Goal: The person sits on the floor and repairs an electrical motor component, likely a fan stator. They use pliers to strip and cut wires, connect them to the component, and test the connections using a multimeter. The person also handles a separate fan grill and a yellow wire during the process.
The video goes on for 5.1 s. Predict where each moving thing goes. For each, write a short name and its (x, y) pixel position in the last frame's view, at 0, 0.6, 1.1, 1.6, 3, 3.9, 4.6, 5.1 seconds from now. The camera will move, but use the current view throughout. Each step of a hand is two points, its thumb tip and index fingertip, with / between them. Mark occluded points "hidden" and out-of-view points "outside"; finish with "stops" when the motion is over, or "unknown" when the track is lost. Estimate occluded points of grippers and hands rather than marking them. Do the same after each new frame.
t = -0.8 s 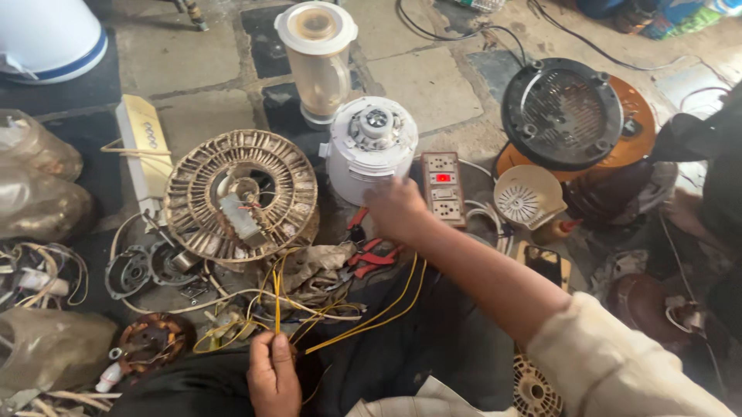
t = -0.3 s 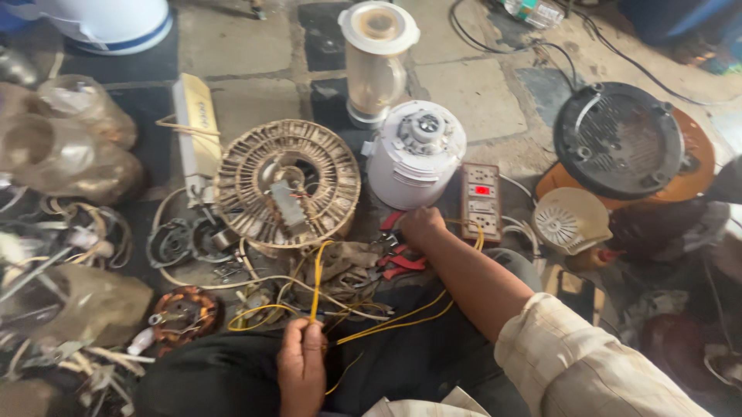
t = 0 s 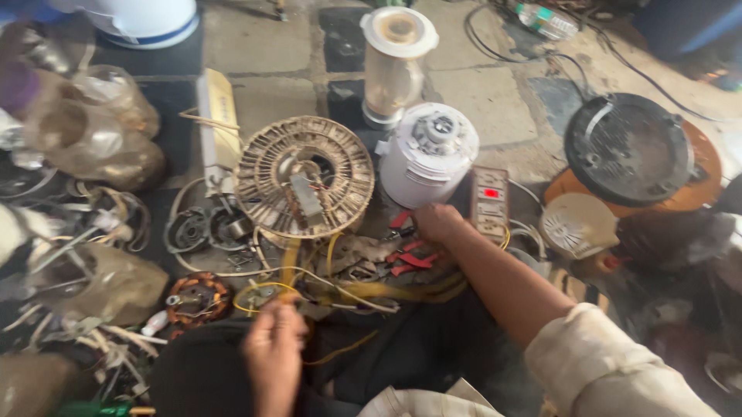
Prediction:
yellow test wire: (288, 278) (229, 275) (231, 270) (254, 237) (266, 216) (265, 200) (261, 200) (276, 212)
yellow test wire: (388, 297) (447, 294) (442, 296) (342, 292) (362, 196) (383, 186) stops
left hand: (284, 310)/(293, 307) (230, 302)/(237, 303) (232, 299)/(239, 300) (259, 264)/(262, 260) (259, 236)/(256, 225) (260, 219)/(254, 210) (256, 220)/(252, 210) (265, 232)/(262, 221)
right hand: (422, 231)/(418, 223) (504, 221)/(513, 230) (491, 228)/(505, 231) (356, 244)/(350, 237) (375, 207)/(368, 196) (396, 203)/(387, 185) stops

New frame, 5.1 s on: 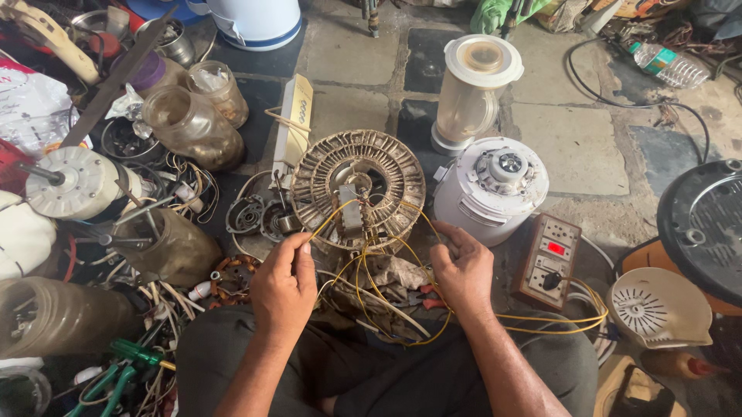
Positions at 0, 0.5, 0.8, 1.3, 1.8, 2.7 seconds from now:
yellow test wire: (320, 228) (328, 216) (333, 208) (333, 211) (325, 212) (321, 218)
left hand: (306, 245)/(306, 234) (314, 227)/(314, 217) (320, 221)/(320, 210) (321, 224)/(321, 214) (312, 227)/(312, 216) (304, 240)/(304, 230)

